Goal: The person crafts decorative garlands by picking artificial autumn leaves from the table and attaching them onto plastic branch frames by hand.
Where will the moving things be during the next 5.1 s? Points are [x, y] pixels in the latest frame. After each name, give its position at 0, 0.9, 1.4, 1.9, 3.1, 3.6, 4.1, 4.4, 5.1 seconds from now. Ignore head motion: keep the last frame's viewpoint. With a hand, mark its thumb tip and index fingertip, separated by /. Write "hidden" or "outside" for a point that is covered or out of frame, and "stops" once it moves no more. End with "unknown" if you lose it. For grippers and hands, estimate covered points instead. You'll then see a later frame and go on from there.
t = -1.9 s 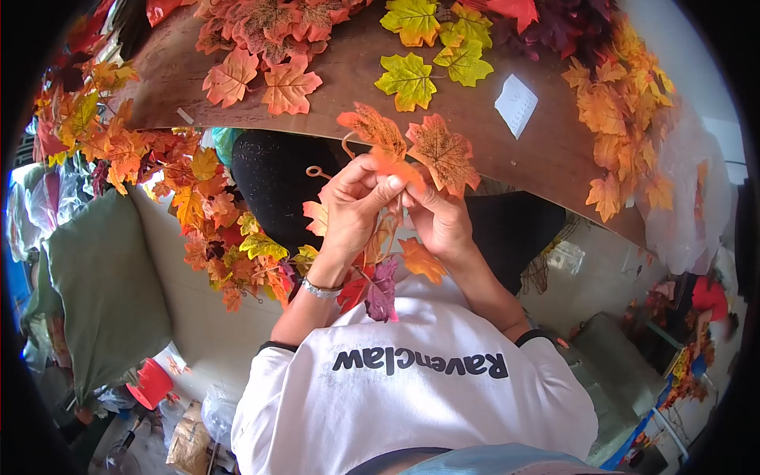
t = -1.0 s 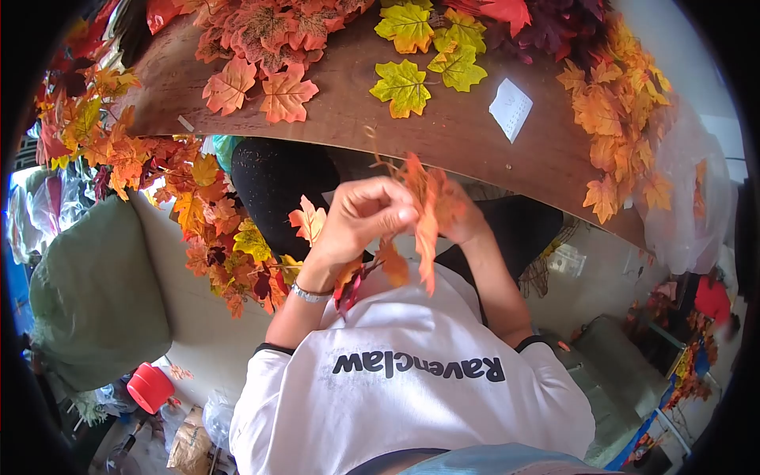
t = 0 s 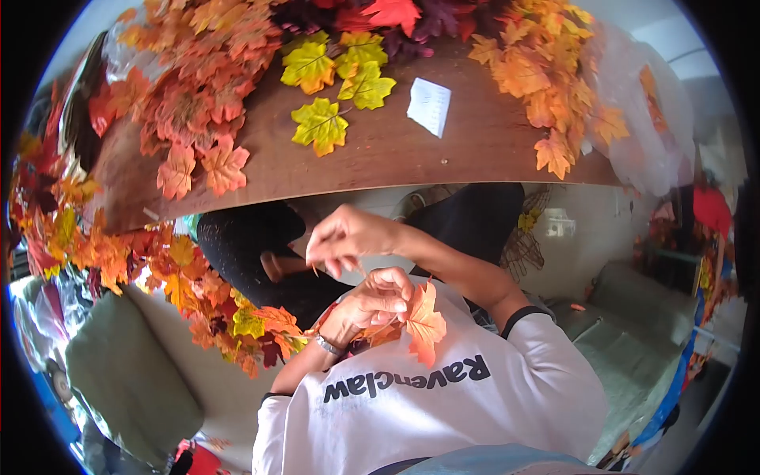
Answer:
brown plastic branch garland with leaves: [370, 330] [376, 267] [378, 258] [369, 277] [361, 283] [353, 287] [347, 286] stops
brown-speckled orange leaf sprig: [424, 323] [416, 246] [416, 241] [415, 255] [408, 250] [403, 238] [370, 259] [366, 262] [362, 262]
yellow-orange leaf sprig: hidden hidden hidden [485, 23] [490, 35] [493, 79] [342, 185] [388, 200] [331, 182]
left hand: [403, 305]/[402, 299] [387, 236]/[386, 235] [387, 230]/[385, 230] [387, 244]/[385, 245] [376, 244]/[374, 239] [369, 235]/[365, 235] [349, 232]/[347, 229] [340, 231]/[338, 228] [337, 230]/[334, 228]
right hand: [314, 257]/[314, 265] [577, 47]/[577, 48] [591, 19]/[588, 17] [518, 36]/[516, 34] [480, 47]/[486, 50] [487, 96]/[482, 94] [370, 199]/[357, 205] [361, 209]/[354, 206] [355, 209]/[352, 214]

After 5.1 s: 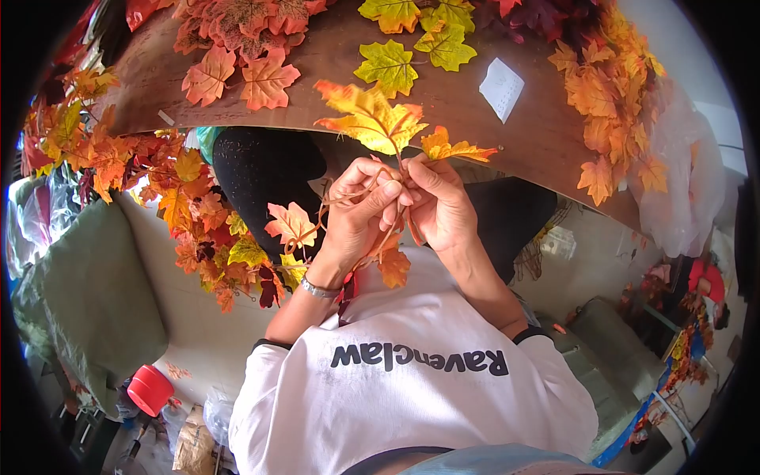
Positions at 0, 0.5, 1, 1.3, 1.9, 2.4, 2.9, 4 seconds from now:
brown plastic branch garland with leaves: [384, 245] [386, 243] [382, 244] [380, 234] [379, 228] [392, 214] [399, 219] [384, 230]
brown-speckled orange leaf sprig: [411, 226] [412, 223] [413, 220] [420, 207] [409, 216] [435, 218] [430, 226] hidden
yellow-orange leaf sprig: [401, 128] [425, 146] [434, 163] [444, 153] [433, 161] [440, 177] [446, 199] [408, 231]
orange leaf sprig: hidden hidden hidden hidden hidden hidden [625, 135] [409, 139]
left hand: [394, 183]/[390, 179] [393, 182]/[386, 180] [400, 179]/[402, 170] [359, 174]/[381, 162] [357, 156]/[368, 144] [386, 167]/[378, 155] [401, 180]/[395, 172] [409, 180]/[408, 173]
right hand: [419, 166]/[413, 170] [415, 176]/[414, 174] [416, 186]/[415, 184] [429, 170]/[429, 169] [418, 179]/[418, 182] [493, 180]/[489, 175] [640, 119]/[639, 124] [437, 159]/[424, 129]

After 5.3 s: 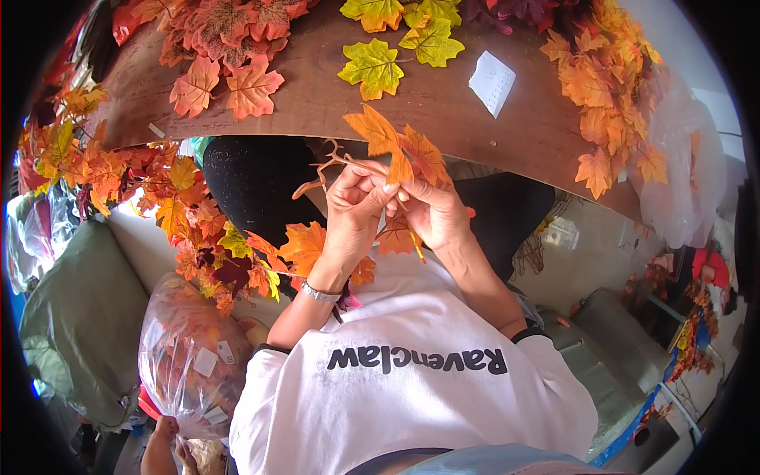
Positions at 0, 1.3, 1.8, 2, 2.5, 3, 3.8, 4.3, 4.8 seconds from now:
brown plastic branch garland with leaves: [378, 235] [373, 243] [362, 238] [361, 235] [375, 235] [377, 249] [357, 259] [369, 274] [377, 282]
yellow-orange leaf sprig: [401, 237] [397, 259] [390, 258] [393, 251] [398, 248] hidden hidden [355, 254] [364, 255]
orange leaf sprig: [400, 146] [427, 176] [418, 184] [403, 193] [427, 215] [413, 271] [362, 276] [322, 305] [326, 308]
left hand: [389, 185]/[387, 168] [368, 176]/[385, 158] [354, 183]/[372, 167] [373, 183]/[379, 186] [407, 202]/[407, 212] [419, 236]/[417, 252] [365, 238]/[369, 265] [361, 286]/[346, 300] [368, 291]/[349, 303]
right hand: [411, 174]/[397, 145] [435, 199]/[406, 174] [430, 201]/[403, 182] [419, 200]/[409, 175] [420, 225]/[425, 207] [441, 253]/[456, 251] [568, 235]/[577, 259] [710, 266]/[696, 284] [665, 249]/[660, 268]

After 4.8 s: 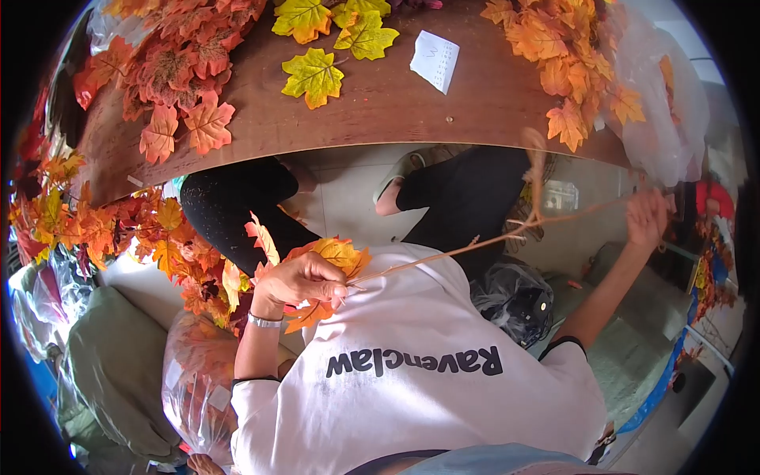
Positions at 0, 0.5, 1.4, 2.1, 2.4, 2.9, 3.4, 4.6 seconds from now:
brown plastic branch garland with leaves: [354, 280] [325, 286] [337, 263] [346, 226] [345, 234] [333, 234] [335, 228] [341, 225]
yellow-orange leaf sprig: [336, 256] [310, 269] hidden [339, 262] [336, 266] [323, 272] [321, 271] [330, 266]
orange leaf sprig: [310, 313] [282, 311] [333, 286] [357, 251] [358, 255] [359, 254] [361, 262] [376, 264]
left hand: [346, 290]/[332, 306] [314, 291]/[299, 308] [337, 255]/[336, 280] [354, 195]/[360, 223] [346, 197]/[359, 224] [335, 185]/[356, 189] [319, 180]/[347, 170] [330, 192]/[334, 179]
right hand: [657, 188]/[656, 209] [663, 214]/[662, 218] [383, 165]/[390, 166] [406, 187]/[396, 191] [362, 199]/[359, 198] [355, 253]/[339, 232] [351, 229]/[350, 215] [345, 229]/[353, 236]

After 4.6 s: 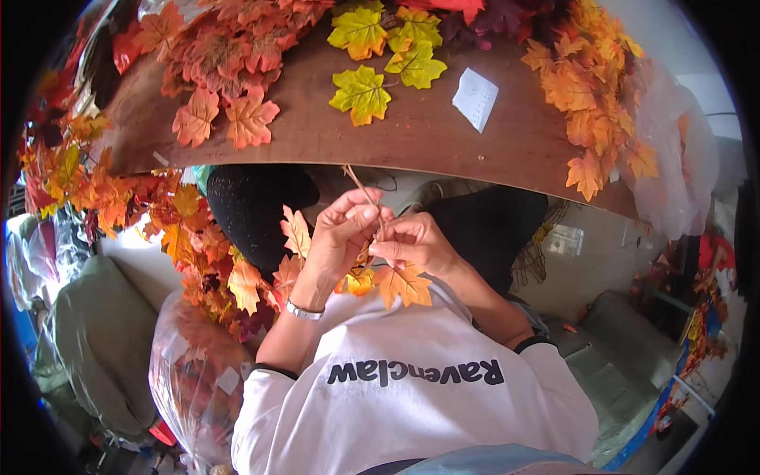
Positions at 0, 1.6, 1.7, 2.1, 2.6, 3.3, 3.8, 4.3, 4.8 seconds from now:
brown plastic branch garland with leaves: [374, 243] hidden [367, 235] [368, 244] [363, 252] [359, 253] [355, 255] [333, 253] [327, 264]
yellow-orange leaf sprig: [357, 280] hidden [361, 275] [358, 279] [354, 282] [348, 284] [345, 282] [325, 290] [329, 294]
orange leaf sprig: [403, 285] hidden [404, 262] [402, 259] [397, 270] [391, 282] [380, 285] [358, 288] [360, 294]
red and purple leaf sprig: hidden hidden hidden [384, 170] [370, 163] [366, 171] [376, 182] [355, 179] [381, 197]

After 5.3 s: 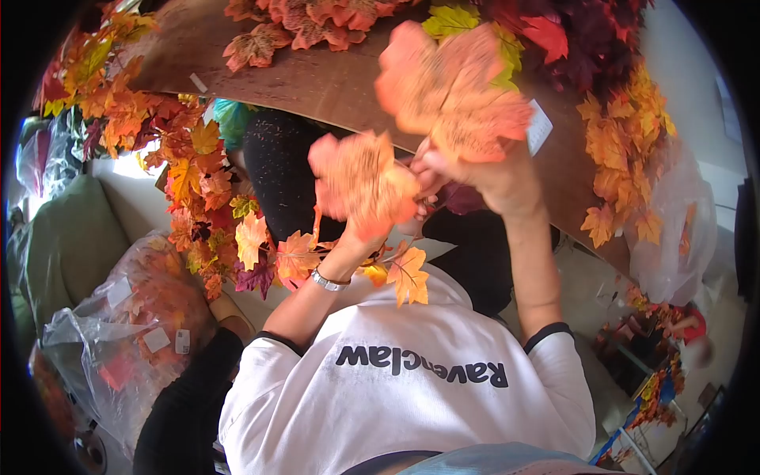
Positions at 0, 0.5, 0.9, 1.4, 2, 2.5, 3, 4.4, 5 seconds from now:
brown plastic branch garland with leaves: [382, 252] [415, 249] [416, 249] [416, 249] [411, 245] [390, 244] [309, 233] [340, 245] [385, 231]
yellow-orange leaf sprig: [374, 273] [398, 277] [400, 277] [397, 277] [388, 277] [371, 263] hidden hidden hidden
orange leaf sprig: [408, 275] [424, 285] [423, 286] [422, 285] [417, 281] [396, 295] hidden hidden hidden
red and purple leaf sprig: [461, 197] hidden hidden hidden hidden [417, 224] hidden hidden [428, 246]
coral speckled leaf sprig: [418, 133] [433, 160] [433, 154] [447, 156] [445, 162] [416, 204] [320, 188] [393, 236] [394, 221]
left hand: [419, 186]/[422, 183] [445, 198]/[449, 198] [441, 193]/[443, 188] [440, 195]/[440, 186] [432, 193]/[439, 181] [383, 184]/[396, 171] [305, 211]/[307, 180] [378, 220]/[383, 206] [392, 193]/[393, 178]
right hand: [435, 153]/[427, 144] [466, 181]/[455, 184] [463, 180]/[452, 184] [460, 187]/[454, 182] [456, 198]/[452, 194] [445, 201]/[434, 180] outside outside [583, 39]/[577, 30]

